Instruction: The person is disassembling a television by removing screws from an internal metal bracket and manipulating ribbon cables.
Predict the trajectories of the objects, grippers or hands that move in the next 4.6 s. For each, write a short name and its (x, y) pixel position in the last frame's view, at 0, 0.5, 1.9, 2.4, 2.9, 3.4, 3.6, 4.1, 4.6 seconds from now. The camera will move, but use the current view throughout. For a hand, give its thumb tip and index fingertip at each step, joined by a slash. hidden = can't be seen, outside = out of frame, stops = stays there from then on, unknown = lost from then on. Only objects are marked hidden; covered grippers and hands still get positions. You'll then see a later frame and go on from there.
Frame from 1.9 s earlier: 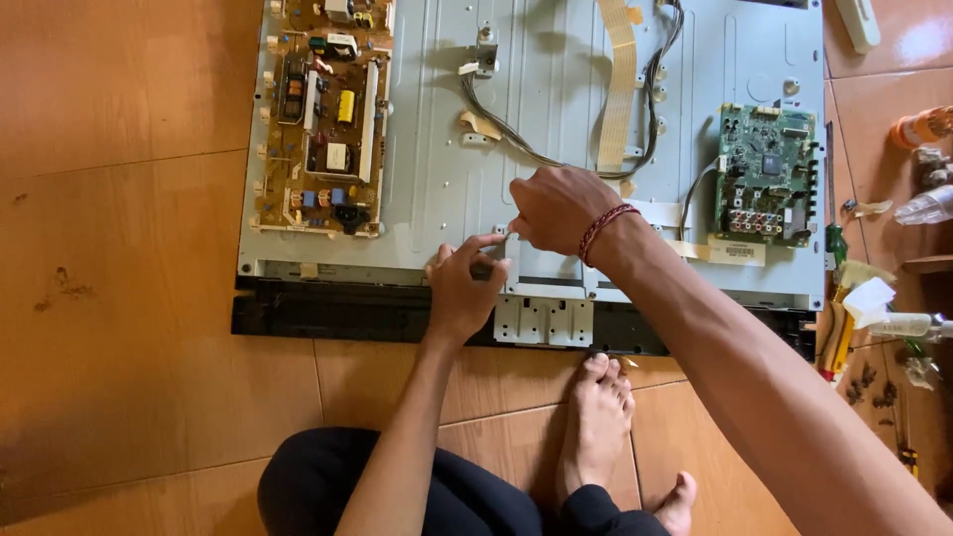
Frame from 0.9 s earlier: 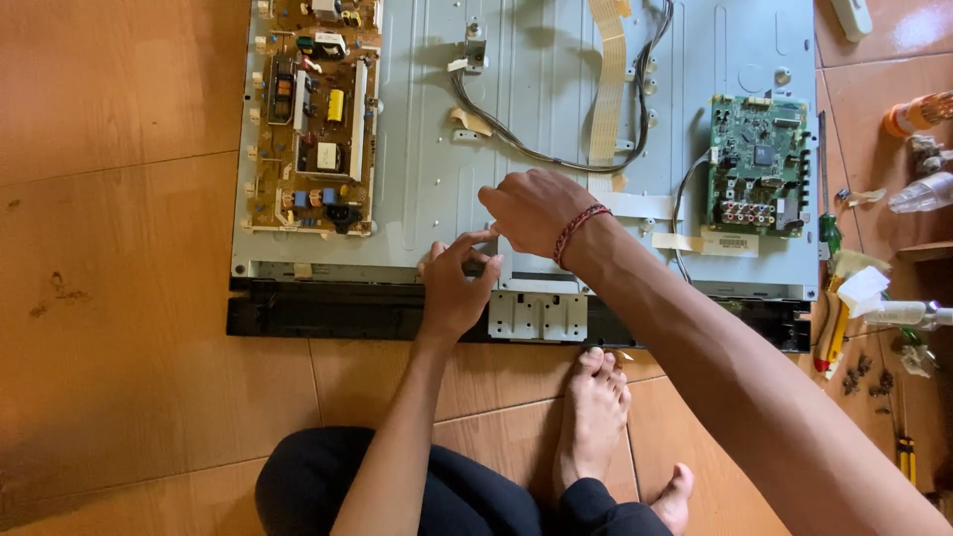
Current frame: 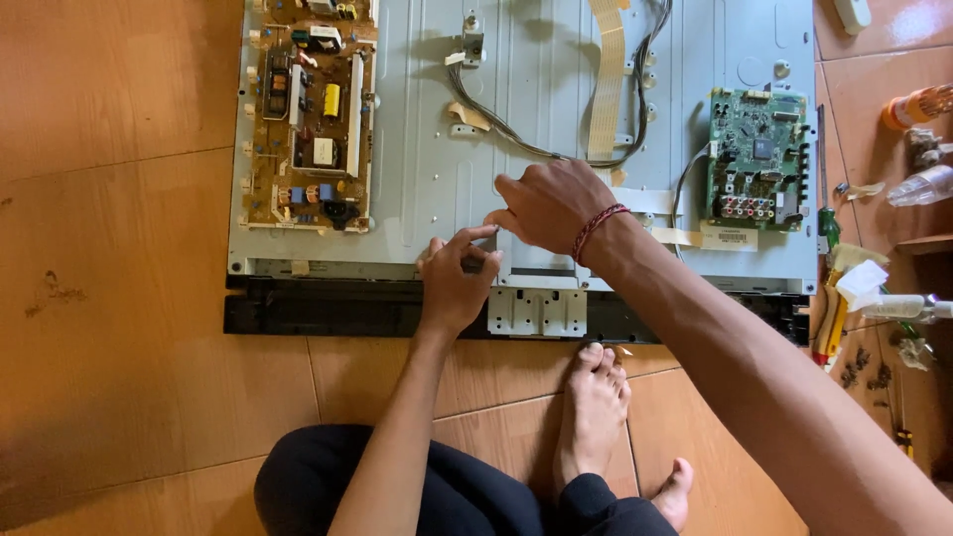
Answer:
right hand: (500, 211)/(520, 202) (502, 210)/(512, 200) (518, 220)/(503, 208) (501, 219)/(503, 210) (508, 215)/(509, 196) (524, 225)/(510, 218) (529, 224)/(523, 226) (526, 231)/(523, 236) (522, 224)/(515, 225)

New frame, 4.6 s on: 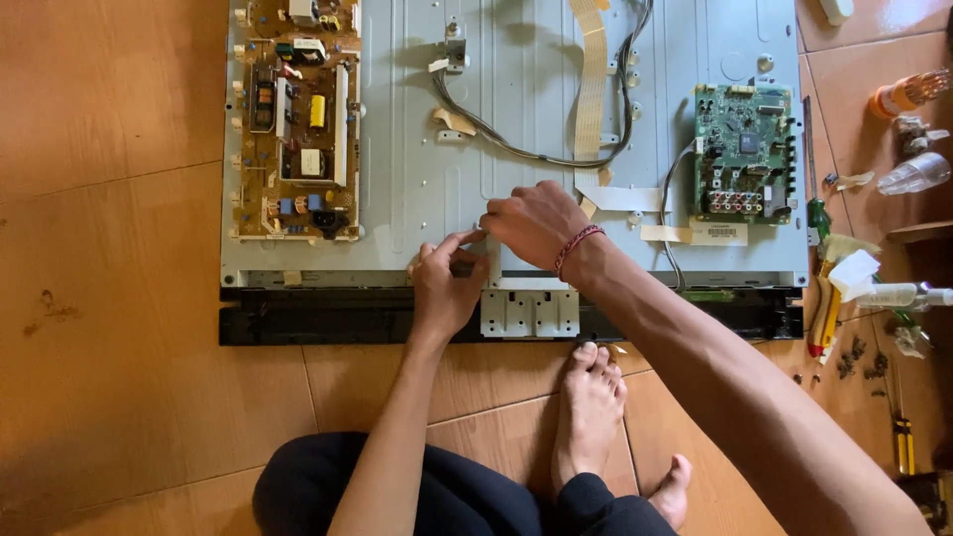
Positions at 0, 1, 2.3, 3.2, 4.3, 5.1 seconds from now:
left hand: (484, 261)/(484, 238) (491, 255)/(489, 243) (482, 269)/(487, 257) stops
right hand: (510, 223)/(503, 225) (515, 278)/(522, 282) (512, 281)/(503, 278) (503, 278)/(506, 274) (520, 281)/(503, 282) (519, 273)/(486, 279)

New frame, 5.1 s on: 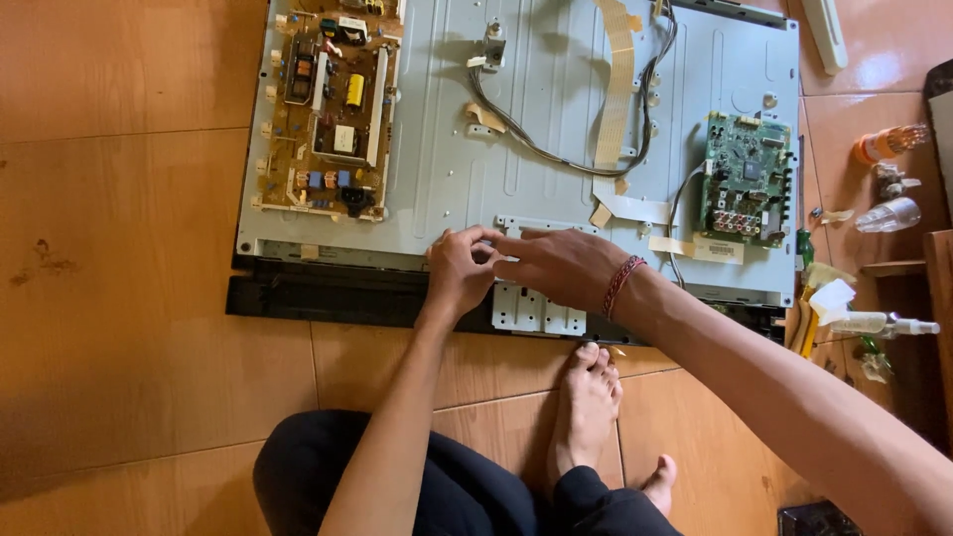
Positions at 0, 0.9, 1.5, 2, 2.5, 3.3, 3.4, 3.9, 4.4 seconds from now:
left hand: (498, 253)/(503, 242) (506, 245)/(502, 243) (502, 251)/(500, 244) (500, 252)/(498, 246) (501, 252)/(495, 247) (494, 256)/(496, 247) (494, 262)/(498, 248) (498, 267)/(492, 255) (489, 278)/(486, 266)
right hand: (537, 262)/(504, 266) (529, 258)/(522, 263) (527, 273)/(521, 280) (518, 271)/(515, 262) (522, 276)/(522, 263) (512, 273)/(519, 269) (512, 273)/(517, 267) (508, 282)/(506, 281) (481, 291)/(476, 302)

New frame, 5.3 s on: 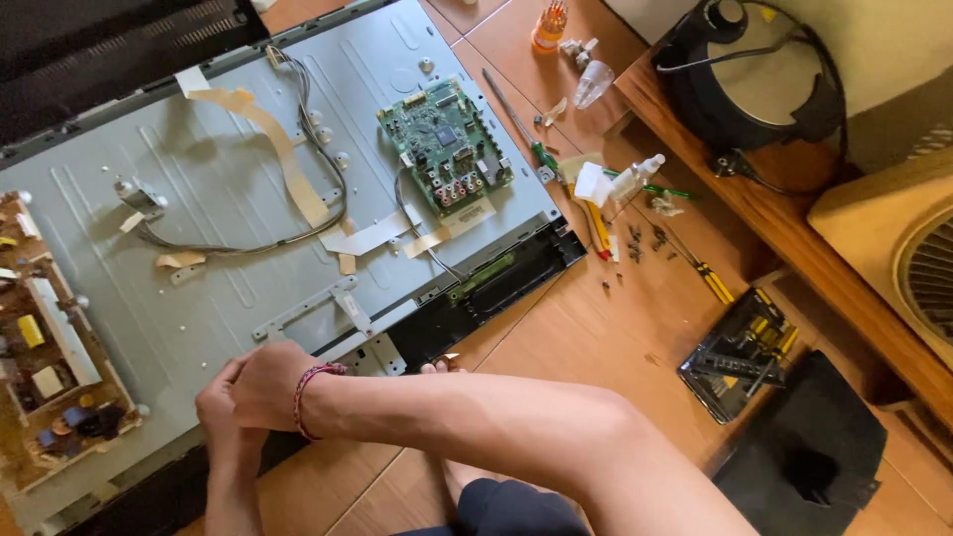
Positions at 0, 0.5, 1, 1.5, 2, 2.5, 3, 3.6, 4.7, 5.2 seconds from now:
red-handled screwdriver: hidden hidden hidden (341, 369) (563, 276) (626, 286) (639, 291) stops
left hand: (264, 383)/(265, 356) (248, 389)/(234, 360) (244, 379)/(230, 361) (250, 385)/(236, 370) (383, 387)/(399, 381) (476, 442)/(488, 443) (477, 449)/(494, 450) (472, 459)/(493, 458) (466, 478)/(484, 478) (466, 486)/(476, 496)
right hand: (251, 399)/(270, 397) (250, 388)/(258, 399) (263, 404)/(251, 409) (328, 333)/(324, 330) (595, 256)/(592, 249) (651, 270)/(651, 264) (658, 270)/(652, 266) (660, 273)/(661, 267) (655, 272)/(655, 265) (666, 269)/(668, 259)

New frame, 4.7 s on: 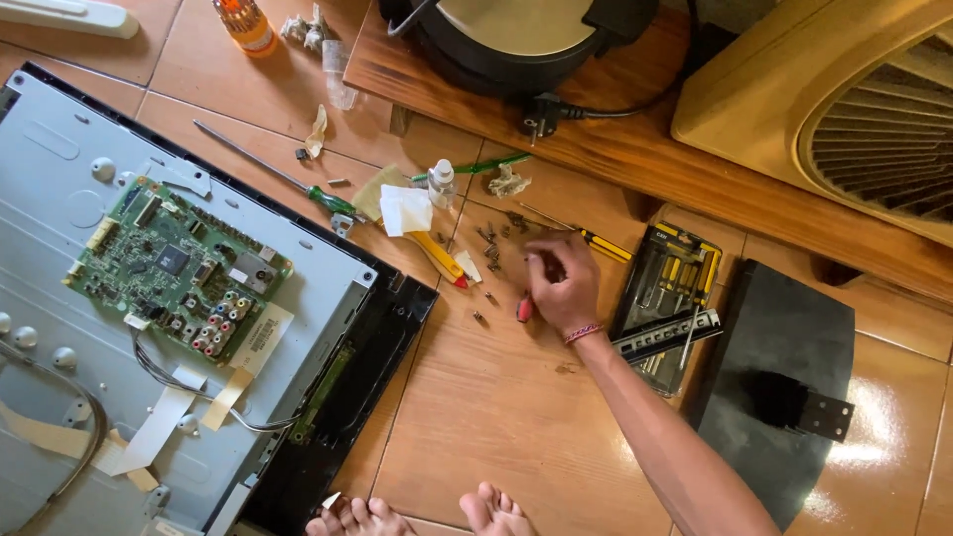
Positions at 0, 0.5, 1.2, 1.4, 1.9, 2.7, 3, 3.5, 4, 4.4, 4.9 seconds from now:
red-handled screwdriver: (526, 304) (526, 299) (525, 307) (522, 305) (531, 313) (544, 290) (538, 283) (380, 336) outside outside outside
left hand: (465, 500)/(483, 489) (475, 493)/(487, 501) (467, 497)/(479, 505) (462, 490)/(474, 494) (323, 506)/(335, 498) (370, 487)/(369, 484) (384, 481)/(378, 469) outside outside outside outside
right hand: (530, 256)/(525, 250) (541, 248)/(537, 236) (528, 250)/(534, 240) (527, 251)/(532, 243) (530, 275)/(538, 271) (541, 292)/(548, 301) (550, 283)/(556, 290) (379, 320)/(378, 308) outside outside outside

